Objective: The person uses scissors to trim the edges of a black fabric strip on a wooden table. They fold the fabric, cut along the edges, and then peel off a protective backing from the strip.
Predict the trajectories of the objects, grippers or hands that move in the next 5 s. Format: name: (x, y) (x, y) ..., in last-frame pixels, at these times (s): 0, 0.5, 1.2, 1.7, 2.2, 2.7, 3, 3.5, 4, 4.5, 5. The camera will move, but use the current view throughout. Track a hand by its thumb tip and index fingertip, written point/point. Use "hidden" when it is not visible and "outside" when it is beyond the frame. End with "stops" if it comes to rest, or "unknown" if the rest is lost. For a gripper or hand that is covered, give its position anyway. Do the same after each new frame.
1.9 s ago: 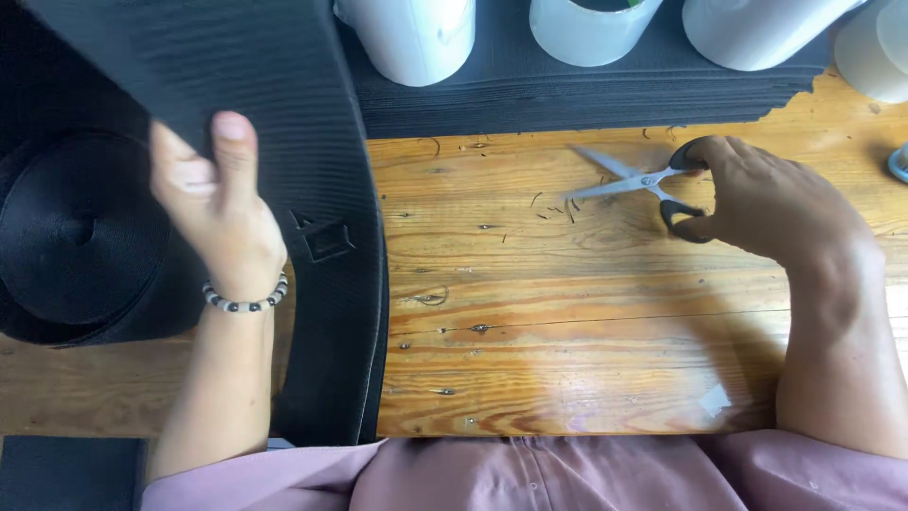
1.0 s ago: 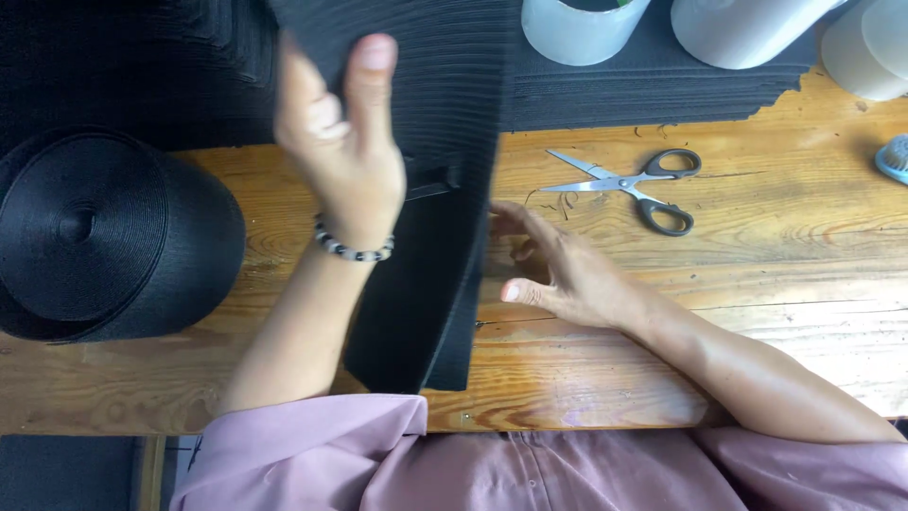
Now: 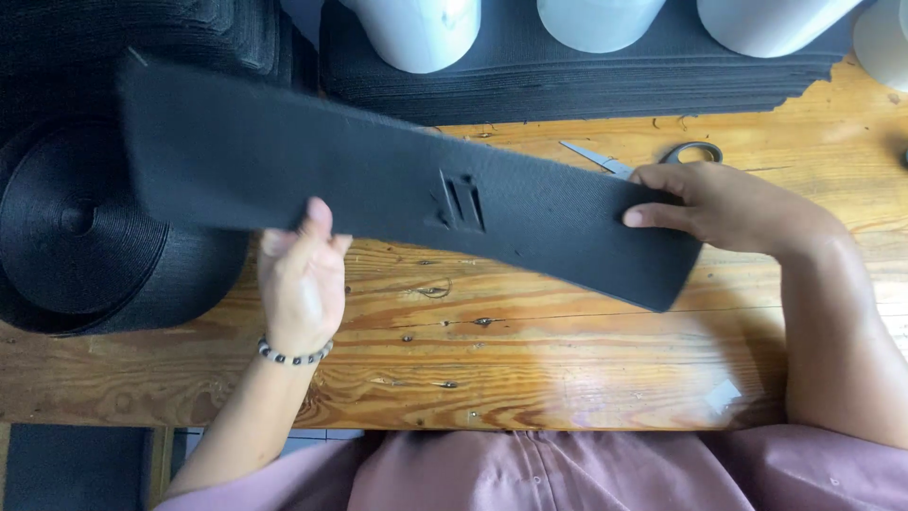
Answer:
black fabric strip with cut-out logo: (443, 199) (526, 208) (489, 250) (463, 237) (451, 241) (431, 239) (428, 241) (457, 246) (430, 260) (433, 258) (444, 250)
left hand: (321, 212)/(302, 208) (312, 242)/(303, 229) (527, 220)/(513, 195) (504, 207)/(482, 196) (488, 208)/(469, 197) (469, 210)/(449, 197) (473, 213)/(453, 196) (469, 203)/(464, 197) (488, 215)/(467, 205) (507, 214)/(492, 203) (511, 204)/(501, 198)
right hand: (630, 218)/(638, 219) (686, 186)/(693, 164) (629, 219)/(635, 202) (614, 183)/(618, 171) (634, 200)/(634, 204) (612, 201)/(616, 199) (620, 210)/(630, 213) (654, 200)/(649, 195) (616, 221)/(619, 215) (635, 212)/(643, 224) (629, 216)/(645, 223)

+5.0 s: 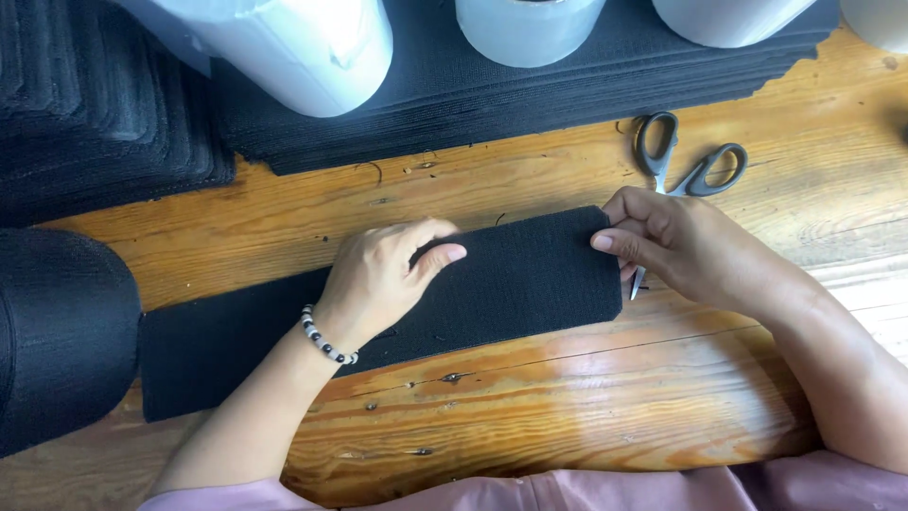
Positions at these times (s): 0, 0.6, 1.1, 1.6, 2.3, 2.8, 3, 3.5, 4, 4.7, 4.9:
black-handled scissors: (670, 190) (718, 172) (734, 172) (734, 172) (734, 172) (659, 192) (663, 191) (683, 218) (672, 230) (685, 198) (686, 198)
left hand: (460, 252)/(452, 240) (458, 248)/(446, 232) (460, 239)/(452, 221) (523, 234)/(475, 233) (516, 233)/(496, 222) (512, 248)/(492, 234) (512, 242)/(485, 236) (510, 242)/(487, 233) (507, 237)/(481, 233) (502, 234)/(481, 221) (502, 234)/(479, 223)
right hand: (599, 241)/(618, 246) (673, 178)/(649, 189) (602, 258)/(644, 279) (594, 260)/(637, 275) (796, 168)/(764, 157) (730, 198)/(733, 198) (692, 200)/(678, 180) (705, 212)/(693, 164) (725, 270)/(706, 181) (734, 220)/(744, 191) (741, 228)/(740, 194)

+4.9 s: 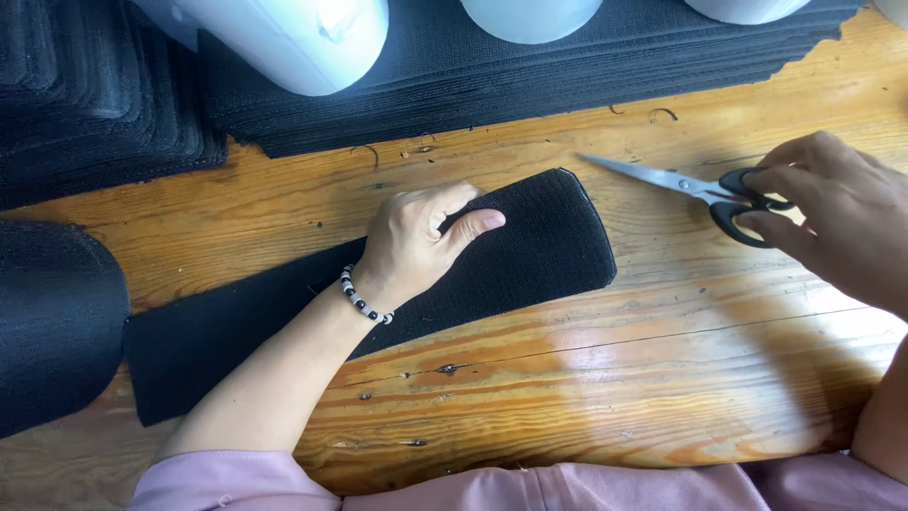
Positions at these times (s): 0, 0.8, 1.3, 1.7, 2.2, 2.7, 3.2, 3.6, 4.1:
black-handled scissors: (691, 186) (624, 175) (612, 188) (612, 193) (620, 192) (611, 188) (630, 263) (603, 222) (618, 248)
black fabric strip with cut-out logo: (380, 298) (371, 290) (370, 291) (370, 289) (368, 296) (357, 287) stops
left hand: (498, 222)/(475, 211) (479, 201)/(441, 212) (485, 210)/(461, 203) (483, 215)/(464, 187) (485, 223)/(446, 217) (470, 208)/(434, 200) (459, 204)/(434, 186) (460, 205)/(431, 191) (457, 202)/(434, 184)
right hand: (748, 218)/(748, 182) (620, 247)/(619, 249) (593, 255)/(624, 257) (590, 257)/(621, 257) (603, 263)/(630, 257) (611, 263)/(619, 263) (679, 336)/(672, 324) (618, 299)/(619, 299) (636, 340)/(642, 292)

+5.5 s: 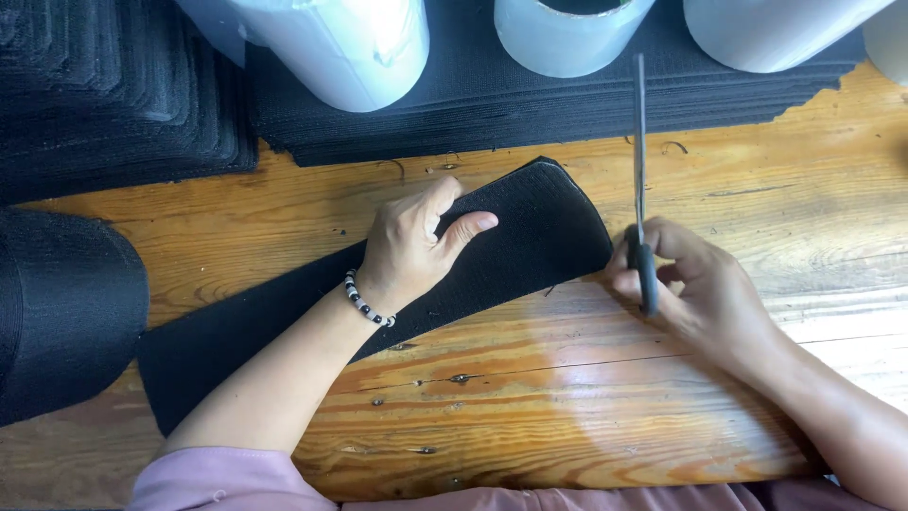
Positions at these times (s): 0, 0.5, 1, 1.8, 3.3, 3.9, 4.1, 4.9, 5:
black-handled scissors: (640, 202) (643, 183) (646, 187) (652, 187) (617, 203) (636, 191) (633, 192) (598, 244) (594, 247)
black fabric strip with cut-out logo: (386, 294) (390, 298) (394, 308) (386, 299) (379, 310) (390, 320) (388, 316) (377, 309) (377, 310)
left hand: (492, 221)/(459, 213) (503, 225)/(465, 220) (500, 229)/(453, 239) (478, 211)/(443, 219) (475, 218)/(441, 236) (490, 236)/(452, 234) (481, 225)/(444, 221) (453, 209)/(430, 204) (453, 209)/(430, 204)
right hand: (615, 276)/(620, 275) (603, 254)/(622, 243) (604, 253)/(626, 260) (609, 252)/(634, 261) (584, 258)/(605, 253) (597, 244)/(616, 248) (593, 251)/(605, 254) (575, 311)/(581, 297) (573, 314)/(579, 300)

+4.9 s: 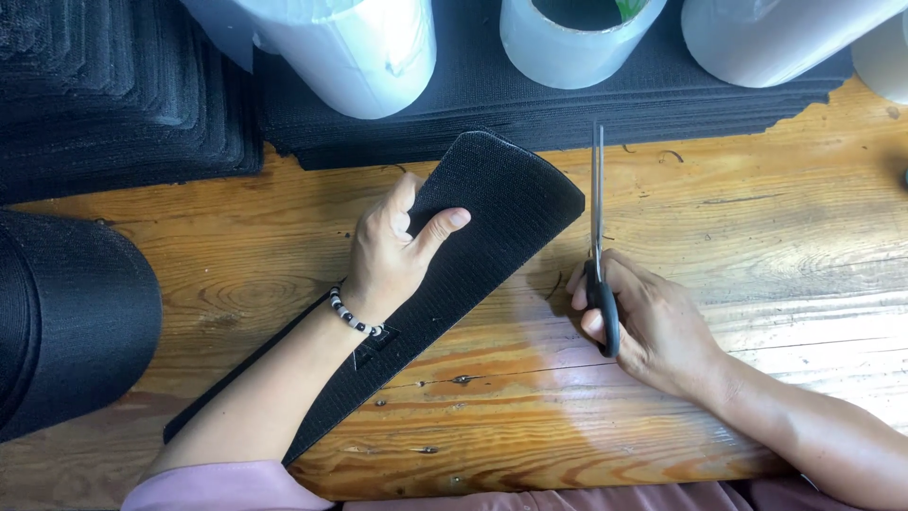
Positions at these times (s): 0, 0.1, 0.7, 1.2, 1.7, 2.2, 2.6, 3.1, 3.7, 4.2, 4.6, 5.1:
right hand: (575, 315)/(579, 302) (572, 318)/(577, 304) (565, 319)/(566, 309) (570, 316)/(571, 304) (566, 321)/(574, 300) (562, 322)/(573, 299) (562, 322)/(573, 301) (564, 322)/(572, 303) (575, 328)/(575, 300) (575, 319)/(570, 299) (576, 329)/(572, 299) (579, 333)/(567, 302)

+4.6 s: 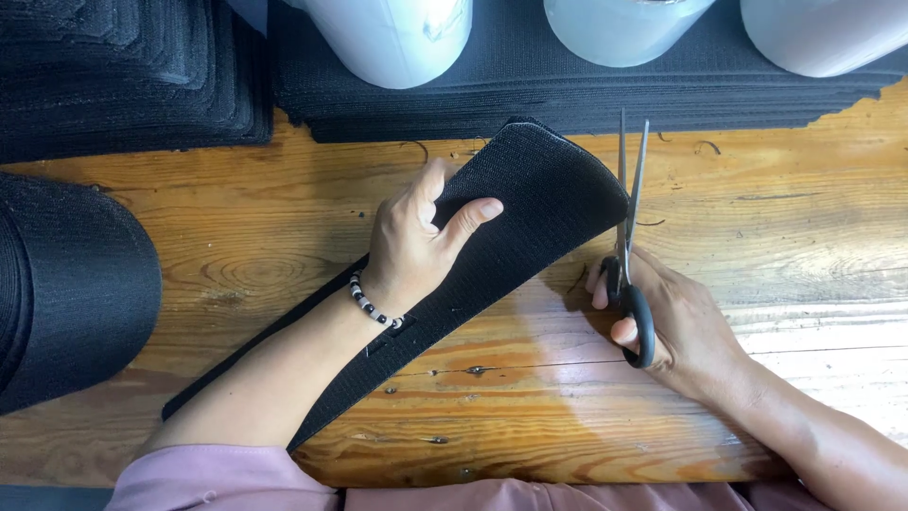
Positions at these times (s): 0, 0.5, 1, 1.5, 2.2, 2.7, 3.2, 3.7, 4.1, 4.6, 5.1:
left hand: (497, 203)/(464, 193) (493, 205)/(463, 197) (495, 200)/(461, 195) (491, 202)/(460, 197) (493, 207)/(451, 201) (494, 205)/(462, 189) (498, 204)/(461, 199) (489, 204)/(456, 204) (490, 204)/(457, 204) (486, 205)/(453, 207) (488, 208)/(450, 210)
right hand: (603, 325)/(594, 292) (607, 330)/(590, 295) (617, 339)/(592, 299) (622, 330)/(593, 296) (641, 328)/(601, 310) (644, 330)/(604, 310) (623, 345)/(591, 302) (621, 339)/(591, 294) (622, 336)/(592, 296) (618, 340)/(592, 307) (616, 341)/(594, 304)

